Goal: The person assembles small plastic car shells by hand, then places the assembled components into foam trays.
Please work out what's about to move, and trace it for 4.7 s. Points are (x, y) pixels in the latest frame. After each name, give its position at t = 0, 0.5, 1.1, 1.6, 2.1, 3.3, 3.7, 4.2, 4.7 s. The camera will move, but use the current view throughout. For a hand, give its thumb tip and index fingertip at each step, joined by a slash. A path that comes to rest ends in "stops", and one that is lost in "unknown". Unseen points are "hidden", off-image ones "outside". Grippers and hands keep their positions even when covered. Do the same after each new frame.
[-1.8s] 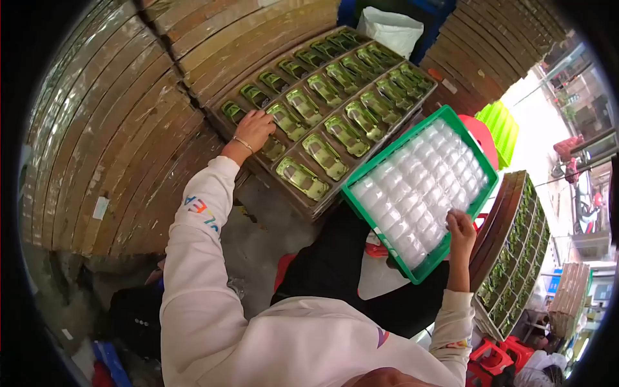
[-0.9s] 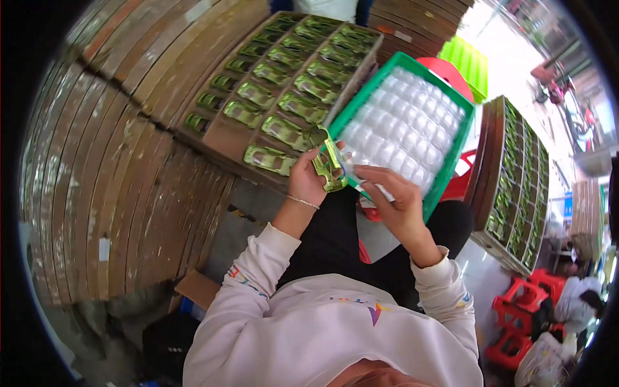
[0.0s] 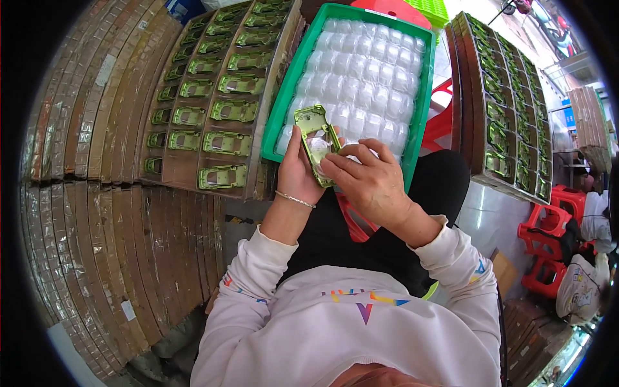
green plastic car shell: (317, 143) (319, 145) (321, 148) (323, 146) (326, 143) (311, 122) (331, 129) (336, 133) (322, 119)
clear plastic window insert: (321, 155) (323, 154) (325, 156) (326, 154) (327, 150) (312, 130) (331, 133) (335, 137) (325, 129)
right hand: (341, 181)/(330, 163) (342, 183)/(330, 167) (344, 189)/(331, 170) (340, 186)/(332, 169) (340, 182)/(334, 166) (341, 147)/(337, 138) (332, 136)/(332, 130) (337, 138)/(338, 129) (338, 161)/(343, 152)

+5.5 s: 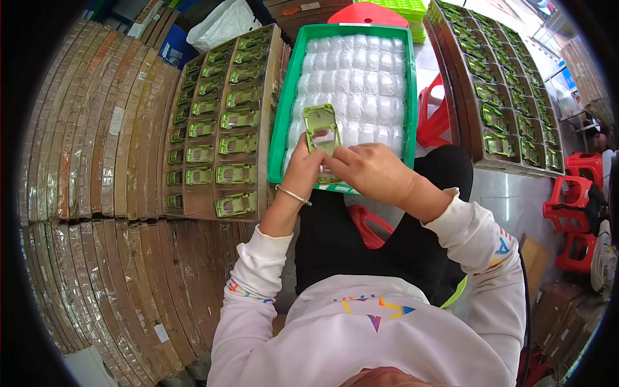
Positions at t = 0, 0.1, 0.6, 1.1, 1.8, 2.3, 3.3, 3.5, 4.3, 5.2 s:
green plastic car shell: (323, 140) (317, 134) (329, 132) (325, 127) (327, 132) (328, 135) (333, 135) (334, 135) (333, 138) (325, 138)
clear plastic window insert: (325, 147) (319, 143) (328, 139) (326, 134) (327, 137) (329, 140) (334, 138) (335, 137) (334, 140) (329, 146)
left hand: (323, 152)/(324, 131) (319, 147)/(319, 124) (325, 143)/(326, 129) (324, 142)/(321, 124) (324, 146)/(319, 117) (328, 152)/(321, 124) (332, 142)/(334, 131) (332, 140)/(332, 128) (332, 138)/(329, 130) (311, 130)/(327, 126)
right hand: (344, 173)/(339, 165) (343, 169)/(338, 163) (346, 169)/(344, 164) (345, 169)/(342, 161) (334, 141)/(333, 124) (335, 148)/(332, 131) (340, 141)/(340, 131) (340, 140)/(341, 130) (340, 142)/(340, 130) (353, 158)/(353, 134)

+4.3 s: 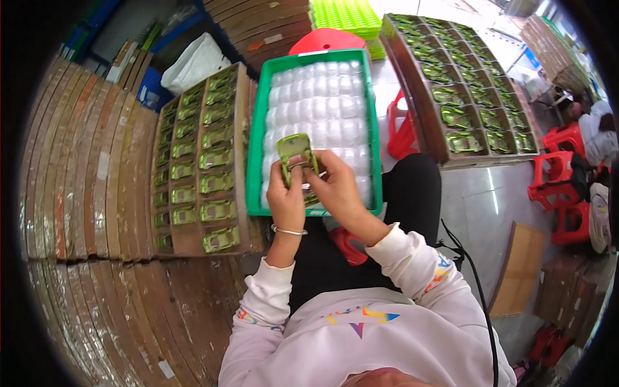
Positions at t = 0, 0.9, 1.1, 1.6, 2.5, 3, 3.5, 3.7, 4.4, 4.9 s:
green plastic car shell: (299, 166) (293, 167) (293, 166) (298, 164) (290, 159) (292, 159) (289, 157) (288, 157) (300, 157) (289, 159)
left hand: (298, 167)/(295, 160) (279, 162)/(295, 156) (276, 161)/(291, 154) (281, 161)/(297, 152) (272, 158)/(290, 148) (275, 160)/(294, 151) (276, 161)/(288, 153) (286, 167)/(290, 154) (292, 170)/(295, 157) (286, 173)/(289, 159)
right hand: (306, 169)/(304, 158) (319, 182)/(316, 160) (314, 193)/(309, 185) (316, 196)/(312, 193) (314, 195)/(300, 184) (313, 193)/(305, 183) (311, 195)/(302, 185) (310, 195)/(299, 185) (316, 200)/(306, 187) (311, 202)/(299, 188)

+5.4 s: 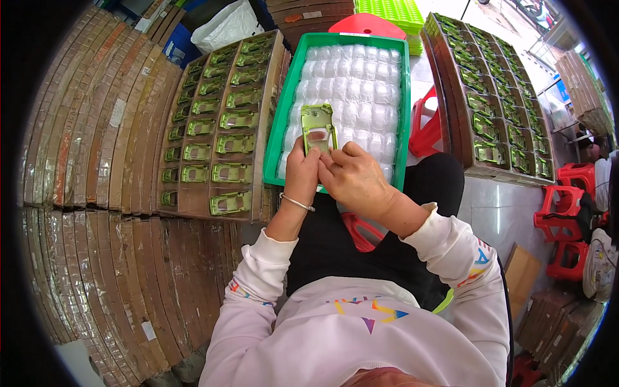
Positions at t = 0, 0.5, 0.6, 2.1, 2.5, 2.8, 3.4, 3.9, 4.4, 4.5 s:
green plastic car shell: (319, 135) (316, 137) (319, 139) (333, 145) (334, 147) (336, 150) (337, 147) (346, 148) (344, 146) (343, 145)
clear plastic window insert: (319, 143) (317, 144) (319, 145) (333, 149) (334, 152) (336, 156) (337, 153) (344, 155) (343, 152) (341, 151)
left hand: (315, 146)/(321, 135) (313, 142)/(318, 130) (317, 142)/(322, 130) (328, 151)/(328, 138) (329, 152)/(330, 141) (331, 155)/(334, 138) (332, 160)/(328, 132) (338, 166)/(329, 134) (335, 166)/(328, 134) (337, 161)/(327, 131)
right hand: (333, 180)/(329, 168) (341, 168)/(336, 159) (347, 155)/(349, 145) (336, 149)/(336, 140) (339, 151)/(340, 142) (340, 155)/(340, 146) (342, 171)/(338, 155) (345, 163)/(340, 152) (346, 163)/(341, 155) (344, 162)/(341, 149)

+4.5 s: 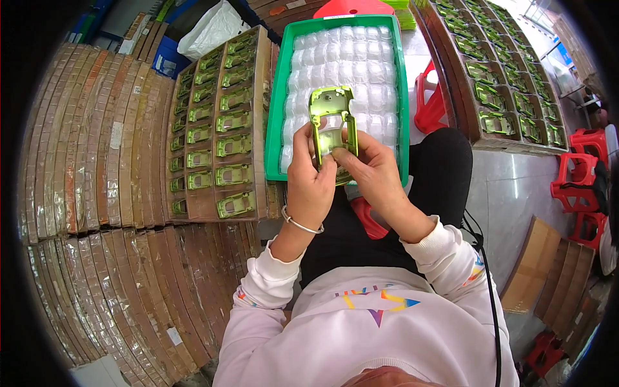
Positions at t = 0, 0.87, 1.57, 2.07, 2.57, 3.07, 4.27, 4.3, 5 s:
green plastic car shell: (334, 134) (321, 133) (325, 128) (324, 128) (322, 128) (315, 120) (303, 116) stops
clear plastic window insert: (333, 140) (323, 143) (326, 140) (326, 139) (323, 136) (317, 131) (305, 124) (306, 124) (304, 119)
left hand: (329, 152)/(314, 122) (304, 122)/(319, 115) (307, 120)/(325, 115) (308, 122)/(324, 113) (305, 124)/(323, 117) (295, 118)/(317, 111) (286, 118)/(302, 112) (285, 117)/(301, 111) (301, 119)/(301, 111)
right hand: (338, 151)/(333, 139) (348, 168)/(336, 157) (348, 169)/(333, 156) (348, 169)/(333, 155) (343, 172)/(325, 155) (339, 165)/(327, 149) (327, 155)/(325, 149) (327, 153)/(325, 148) (324, 149)/(322, 145)

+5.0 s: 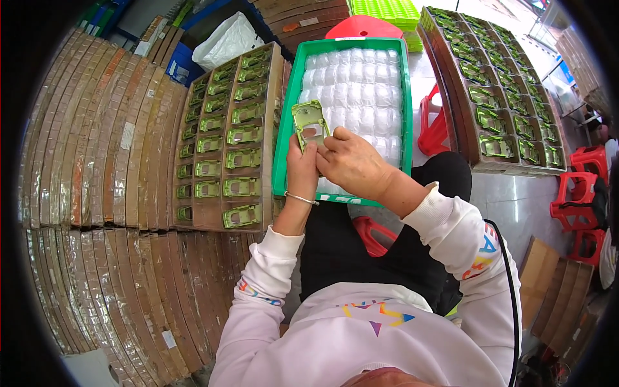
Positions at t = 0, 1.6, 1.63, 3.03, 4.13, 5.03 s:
green plastic car shell: (311, 132) (321, 133) (320, 134) (328, 133) (337, 145) (336, 143)
clear plastic window insert: (313, 138) (320, 141) (319, 141) (325, 140) (337, 149) (337, 147)
left hand: (311, 139)/(311, 131) (316, 148)/(321, 133) (316, 149)/(320, 134) (323, 151)/(325, 131) (332, 159)/(330, 137) (332, 145)/(330, 138)
right hand: (331, 168)/(330, 164) (333, 168)/(332, 165) (333, 169)/(331, 166) (344, 163)/(345, 161) (339, 150)/(339, 141) (339, 145)/(340, 138)

